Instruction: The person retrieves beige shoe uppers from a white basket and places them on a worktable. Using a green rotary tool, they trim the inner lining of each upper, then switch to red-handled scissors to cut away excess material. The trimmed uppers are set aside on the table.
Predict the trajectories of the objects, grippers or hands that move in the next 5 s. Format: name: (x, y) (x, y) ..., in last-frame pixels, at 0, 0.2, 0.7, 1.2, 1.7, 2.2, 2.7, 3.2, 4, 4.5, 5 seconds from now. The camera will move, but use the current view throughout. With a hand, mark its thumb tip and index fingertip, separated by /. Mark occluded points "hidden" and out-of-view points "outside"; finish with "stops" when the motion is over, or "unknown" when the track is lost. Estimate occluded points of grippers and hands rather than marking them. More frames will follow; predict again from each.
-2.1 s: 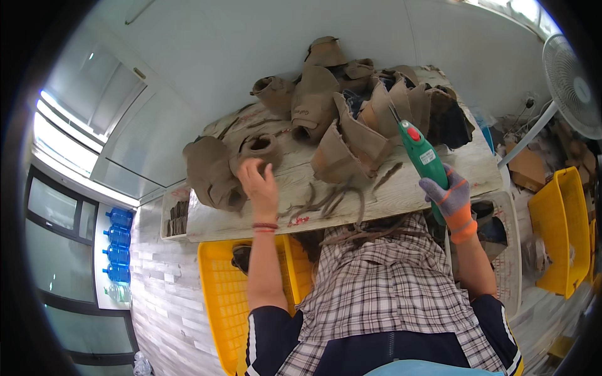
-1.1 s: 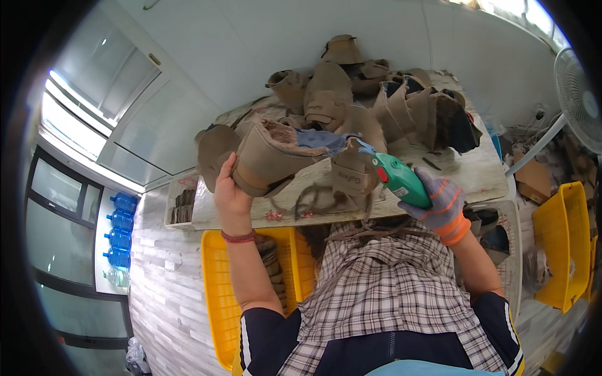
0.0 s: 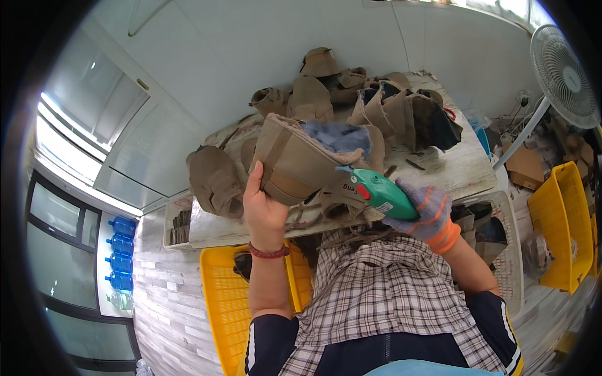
green rotary cutting tool: (383, 195) (376, 192) (372, 177) (377, 163) (399, 144) (429, 174) (417, 186) (405, 197) (397, 206) (381, 209) (372, 183)
beige shoe upper: (303, 158) (300, 149) (301, 148) (315, 155) (270, 145) (262, 163) stops
beige shoe upper: (353, 183) (353, 183) (353, 183) (353, 183) (353, 183) (348, 167) (311, 173) (314, 168) (333, 175) (318, 164) (311, 151)
left hand: (256, 165)/(269, 147) (262, 178)/(267, 155) (314, 195)/(314, 183) (328, 215)/(333, 197) (282, 193)/(281, 175) (363, 214)/(348, 205) (306, 185)/(302, 185) (268, 177)/(278, 164) (283, 185)/(292, 173) (289, 191)/(289, 172) (325, 200)/(321, 185)
right hand: (389, 217)/(401, 180) (381, 221)/(390, 181) (373, 212)/(381, 170) (377, 196)/(386, 166) (396, 171)/(403, 152) (423, 195)/(431, 182) (415, 208)/(425, 189) (408, 217)/(420, 186) (403, 223)/(412, 192) (383, 236)/(392, 198) (371, 213)/(382, 178)

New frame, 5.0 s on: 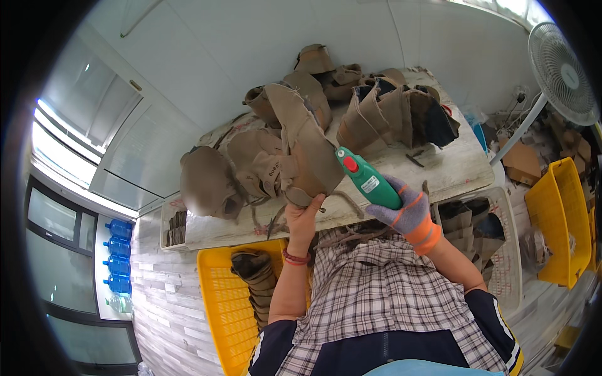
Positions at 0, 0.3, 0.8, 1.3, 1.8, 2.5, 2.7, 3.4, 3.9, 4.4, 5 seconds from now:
green rotary cutting tool: (369, 180) (375, 170) (418, 151) (437, 178) (427, 184) (398, 187) (407, 186) (439, 192) (426, 183) (399, 189) (401, 196)
beige shoe upper: (306, 149) (311, 154) (317, 147) (222, 159) (226, 157) stops
beige shoe upper: (310, 94) (310, 94) (310, 94) (310, 94) (299, 92) (293, 150) (266, 135) (302, 106) stops
beige shoe upper: (355, 127) (355, 127) (355, 127) (355, 127) (355, 127) (355, 127) (355, 127) (359, 133) (321, 130) (301, 164) (320, 168)
left hand: (321, 198)/(316, 183) (334, 204)/(330, 190) (309, 200)/(302, 186) (247, 132)/(243, 128) (307, 119)/(305, 121) (248, 159)/(256, 149) (231, 151)/(236, 139) (340, 138)/(340, 140) (307, 140)/(311, 132) (258, 166)/(268, 156) (276, 164)/(288, 155)
right hand: (368, 211)/(379, 175) (376, 199)/(381, 177) (413, 175)/(419, 160) (431, 197)/(437, 186) (421, 206)/(430, 192) (403, 206)/(415, 175) (409, 207)/(424, 176) (432, 211)/(451, 186) (421, 205)/(438, 180) (405, 210)/(416, 178) (409, 213)/(419, 182)

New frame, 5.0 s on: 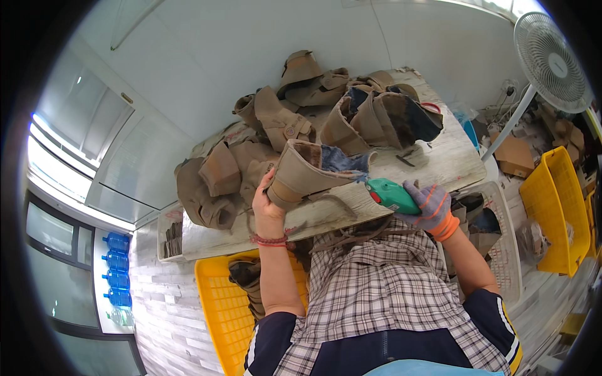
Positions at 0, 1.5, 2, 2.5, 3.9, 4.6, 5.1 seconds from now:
green rotary cutting tool: (392, 196) (373, 182) (383, 158) (432, 164) (388, 189) (372, 176) (383, 162)
beige shoe upper: (310, 173) (310, 148) (333, 161) (259, 131) stops
beige shoe upper: (342, 130) (342, 130) (342, 130) (342, 130) (315, 152) (309, 137) (317, 133)
left hand: (268, 171)/(279, 162) (326, 193)/(324, 182) (329, 206)/(338, 192) (297, 146)/(289, 142) (275, 149)/(287, 143) (293, 174)/(294, 153) (331, 189)/(330, 173)
right hand: (401, 212)/(409, 182) (371, 211)/(381, 180) (381, 189)/(388, 163) (424, 184)/(430, 173) (395, 207)/(403, 176) (373, 207)/(383, 168) (382, 192)/(390, 164)

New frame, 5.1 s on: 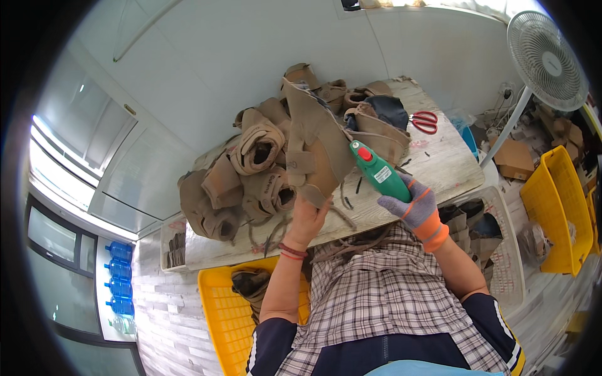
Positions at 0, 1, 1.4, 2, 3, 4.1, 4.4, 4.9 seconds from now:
green rotary cutting tool: (380, 173) (448, 172) (452, 174) (452, 178) (406, 195) (391, 208) (387, 202) (390, 181)
beige shoe upper: (315, 146) (227, 108) (228, 140) stops
beige shoe upper: (384, 146) (384, 146) (384, 146) (346, 156) (311, 168) (335, 167) (324, 153) (336, 147)
left hand: (330, 200)/(329, 185) (233, 154)/(221, 145) (320, 160)/(319, 159) (339, 180)/(337, 174) (269, 170)/(281, 160) (292, 176)/(301, 163) (299, 185)/(296, 162) (340, 197)/(341, 186)
right hand: (379, 202)/(387, 174) (441, 190)/(446, 179) (446, 192)/(451, 183) (445, 197)/(450, 187) (410, 212)/(422, 182) (396, 228)/(405, 195) (387, 229)/(397, 193) (387, 209)/(398, 180)

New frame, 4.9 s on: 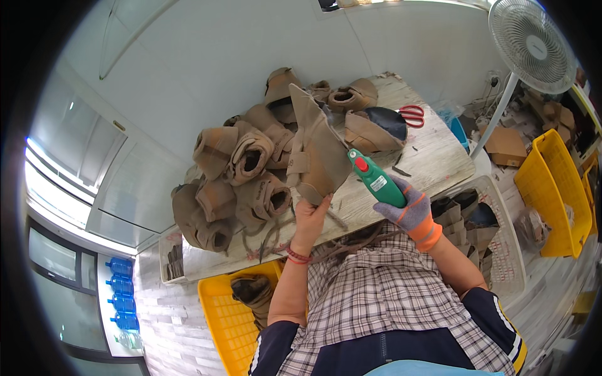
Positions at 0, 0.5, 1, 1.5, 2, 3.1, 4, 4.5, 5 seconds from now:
green rotary cutting tool: (377, 180) (390, 171) (435, 161) (442, 176) (453, 182) (418, 196) (406, 183) (415, 170) (432, 163)
beige shoe upper: (316, 150) (338, 154) (332, 172) stops
beige shoe upper: (376, 130) (376, 130) (376, 130) (373, 128) (369, 149) (344, 157) (357, 140) (360, 133) (378, 146)
left hand: (329, 198)/(329, 188) (338, 210)/(342, 199) (324, 196)/(319, 174) (354, 130)/(356, 134) (372, 169)/(362, 179) (300, 150)/(310, 145) (342, 171)/(345, 151) (361, 188)/(366, 174) (368, 206)/(375, 196)
right hand: (376, 208)/(385, 177) (389, 196)/(393, 178) (430, 177)/(433, 170) (438, 192)/(443, 184) (448, 197)/(454, 188) (424, 216)/(436, 185) (404, 209)/(415, 178) (412, 192)/(420, 177) (430, 178)/(430, 175)

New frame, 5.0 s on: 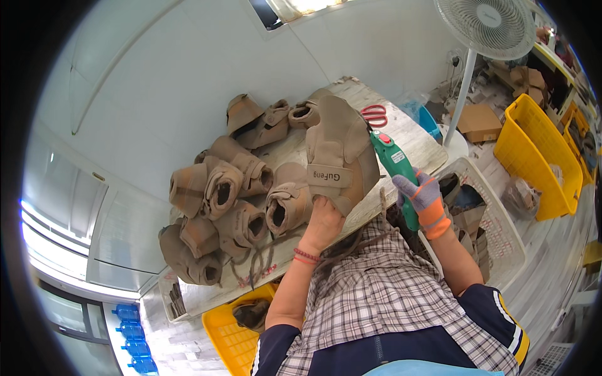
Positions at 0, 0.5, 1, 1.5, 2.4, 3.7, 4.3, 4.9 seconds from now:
green rotary cutting tool: (395, 162) (434, 155) (427, 169) (401, 164) (404, 176) (407, 169) stops
beige shoe upper: (289, 200) (289, 200) (289, 200) (289, 200) (289, 200) (279, 175) (279, 249) (302, 271)
beige shoe upper: (340, 155) (345, 162) (340, 168) stops
beige shoe upper: (308, 110) (308, 110) (317, 110) (291, 122) (312, 136) stops
left hand: (340, 216)/(345, 206) (330, 170)/(329, 167) (325, 134)/(312, 133) (258, 126)/(265, 119) (267, 127)/(272, 130) (297, 227)/(283, 221) (255, 280)/(265, 274) (277, 296)/(288, 289)
right hand: (395, 178)/(396, 173) (431, 168)/(430, 170) (423, 185)/(425, 181) (400, 191)/(413, 161) (404, 196)/(416, 170) (381, 124)/(377, 114) (371, 125)/(374, 116) (378, 115)/(387, 116)

